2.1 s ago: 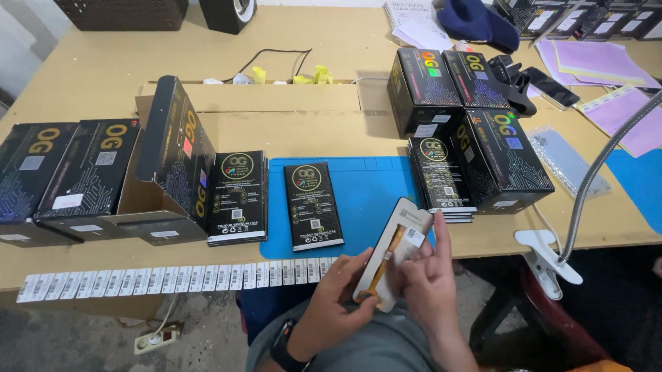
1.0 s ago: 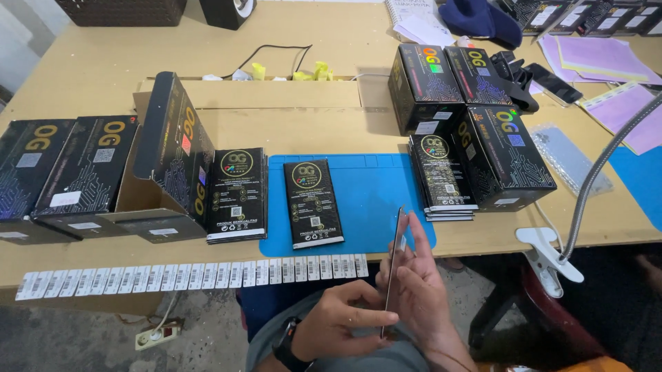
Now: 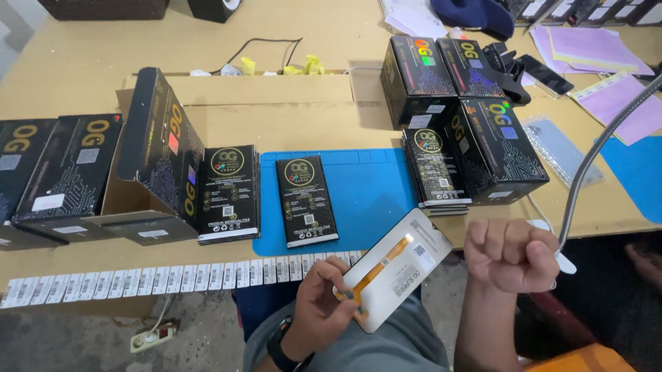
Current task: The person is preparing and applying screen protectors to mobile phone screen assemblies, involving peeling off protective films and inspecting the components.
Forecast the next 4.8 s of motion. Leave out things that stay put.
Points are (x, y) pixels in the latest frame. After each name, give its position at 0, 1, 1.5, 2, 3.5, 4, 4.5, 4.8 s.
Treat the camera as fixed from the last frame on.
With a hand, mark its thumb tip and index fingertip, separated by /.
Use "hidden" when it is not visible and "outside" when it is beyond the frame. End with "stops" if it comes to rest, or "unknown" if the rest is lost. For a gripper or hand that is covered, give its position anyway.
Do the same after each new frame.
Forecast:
phone screen assembly with orange flex cable: (393, 270) (384, 262) (393, 249) (377, 254) (296, 282) (357, 265) (384, 247) (384, 244)
left hand: (353, 301)/(339, 289) (345, 291)/(333, 287) (371, 301)/(357, 301) (372, 329)/(381, 317) (256, 253)/(263, 239) (349, 268)/(352, 261) (361, 327)/(362, 307) (363, 303)/(366, 296)
right hand: (529, 246)/(530, 258) (534, 267)/(550, 271) (379, 288)/(383, 241) (366, 281)/(364, 260) (314, 315)/(297, 298) (363, 293)/(347, 261) (373, 270)/(376, 241) (370, 260)/(380, 231)

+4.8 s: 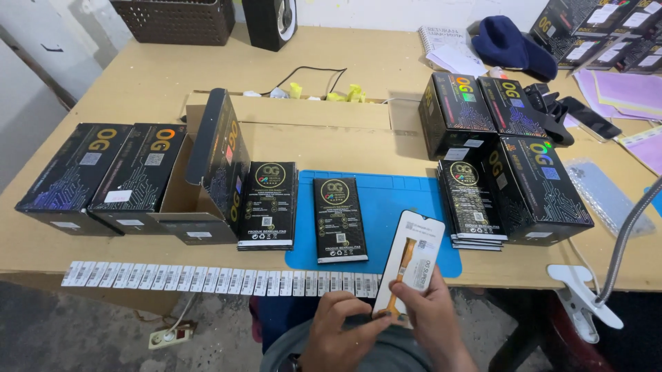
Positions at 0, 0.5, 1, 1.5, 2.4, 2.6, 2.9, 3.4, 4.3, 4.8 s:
phone screen assembly with orange flex cable: (410, 269) (392, 286) (376, 268) (379, 268) (360, 251) (362, 257) (382, 277) (386, 268) (381, 262) (387, 263)
clear printed protective film: hidden hidden (376, 268) (379, 268) (359, 332) (379, 337) (396, 341) (384, 329) (375, 326) (380, 334)
left hand: (385, 326)/(389, 319) (361, 335)/(362, 323) (342, 304)/(326, 303) (359, 312)/(361, 294) (342, 305)/(346, 287) (338, 308)/(338, 308) (340, 319)/(349, 298) (330, 292)/(316, 249) (326, 290)/(314, 245) (327, 287)/(317, 243)
right hand: (393, 283)/(405, 255) (435, 287)/(411, 248) (440, 261)/(435, 242) (434, 240)/(432, 236) outside (445, 359)/(443, 359) (474, 332)/(468, 338) (456, 328)/(454, 334) (448, 329)/(445, 329) (453, 333)/(446, 334)

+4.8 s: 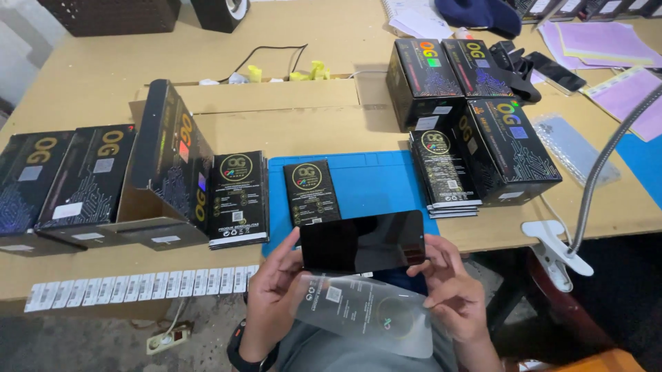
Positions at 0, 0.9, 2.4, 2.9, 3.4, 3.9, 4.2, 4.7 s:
phone screen assembly with orange flex cable: (363, 243) (363, 248) (368, 268) (363, 271) (364, 269) (369, 266) (374, 279) (373, 275)
clear printed protective film: (362, 314) (359, 319) (369, 267) (362, 268) (364, 267) (368, 252) (374, 263) (374, 277)
left hand: (305, 275)/(291, 231) (309, 277)/(293, 233) (310, 284)/(325, 240) (305, 285)/(332, 244) (306, 275)/(338, 245) (312, 256)/(344, 242) (321, 268)/(348, 255) (314, 266)/(342, 254)
right hand: (433, 304)/(427, 305) (431, 314)/(425, 311) (436, 283)/(433, 277) (433, 276)/(425, 275) (430, 257)/(428, 257) (435, 240)/(433, 241) (441, 240)/(439, 240) (447, 281)/(441, 283)

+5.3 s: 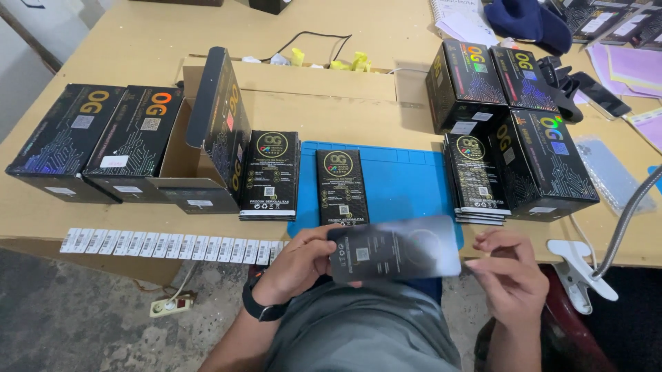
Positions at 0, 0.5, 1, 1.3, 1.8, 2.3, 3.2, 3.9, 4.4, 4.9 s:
phone screen assembly with orange flex cable: (393, 251) (387, 206) (401, 227) (387, 223) (392, 227) (398, 229) (407, 237) (400, 252) (373, 272) (380, 265)
clear printed protective film: (394, 250) (387, 206) (401, 227) (387, 223) (392, 227) (398, 229) (407, 237) (400, 252) (373, 272) (380, 265)
left hand: (337, 241)/(363, 241) (371, 257)/(367, 226) (382, 275)/(379, 245) (378, 273)/(370, 243) (383, 277)/(373, 248) (383, 277)/(375, 249) (388, 286)/(386, 253) (376, 274)/(379, 243) (354, 238)/(366, 222) (328, 236)/(342, 198)
right hand: (471, 265)/(473, 263) (379, 320)/(362, 255) (464, 221)/(452, 192) (399, 273)/(392, 241) (394, 266)/(392, 240) (409, 258)/(397, 243) (452, 207)/(429, 217) (405, 273)/(393, 266) (381, 292)/(369, 286) (387, 284)/(379, 287)

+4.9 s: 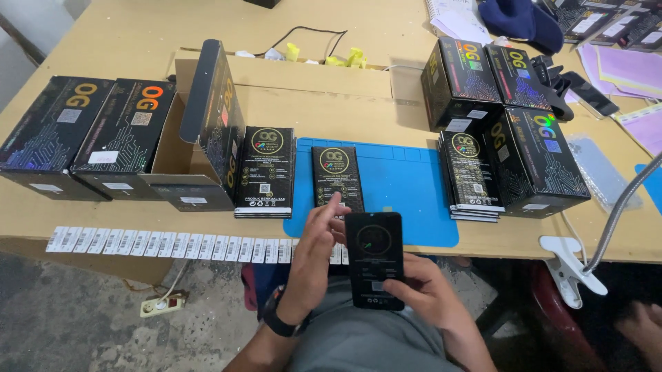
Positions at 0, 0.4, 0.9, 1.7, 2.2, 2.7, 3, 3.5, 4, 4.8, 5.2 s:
phone screen assembly with orange flex cable: (375, 261) (387, 230) (309, 214) (361, 236) (372, 244) (374, 243) (373, 244) (348, 231) (385, 244) (430, 189) (431, 192)
clear printed protective film: (375, 261) (387, 230) hidden hidden hidden hidden hidden hidden hidden (430, 189) (431, 192)
black OG packaging sleeve: (337, 186) (337, 186) (337, 186) (337, 186) (337, 186) (337, 186) (337, 186) (337, 186) (337, 186) (337, 186) (370, 197)
small white barcode sticker: hidden hidden (382, 255) (442, 266) (377, 239) (375, 240) (366, 238) (339, 225) hidden hidden hidden
left hand: (325, 233)/(338, 194) (380, 274)/(376, 224) (334, 270)/(321, 213) (361, 292)/(371, 240) (364, 297)/(373, 247) (372, 289)/(388, 254) (369, 293)/(385, 254) (361, 284)/(361, 230) (379, 287)/(383, 235) (379, 244)/(370, 214) (359, 245)/(369, 223)
right hand: (383, 281)/(375, 284) (381, 268)/(369, 236) (401, 287)/(383, 266) (461, 283)/(460, 275) (372, 237)/(400, 253) (365, 239)/(394, 251) (379, 236)/(416, 234) (395, 323)/(389, 315) (427, 286)/(403, 265) (428, 206)/(425, 193) (429, 208)/(426, 196)

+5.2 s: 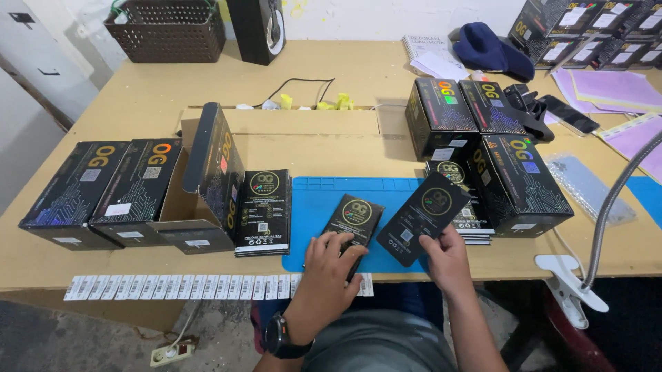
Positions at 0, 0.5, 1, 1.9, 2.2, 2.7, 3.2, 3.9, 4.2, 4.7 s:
black OG packaging sleeve: (346, 229) (349, 232) (343, 256) (380, 254) (396, 248) (412, 234) (469, 198) (464, 193) stops
left hand: (357, 275)/(364, 253) (370, 258)/(345, 242) (356, 285)/(333, 221) (389, 304)/(371, 238) (393, 299)/(373, 235) (381, 272)/(346, 221) (370, 278)/(367, 236) (276, 272)/(283, 237) (275, 257)/(281, 240) (274, 256)/(282, 243)
right hand: (423, 234)/(420, 223) (423, 236)/(421, 222) (433, 240)/(435, 227) (424, 251)/(416, 243) (431, 259)/(407, 226) (402, 325)/(390, 280) (473, 252)/(491, 217) (471, 238)/(478, 218) (474, 238)/(482, 217) (466, 239)/(479, 215)

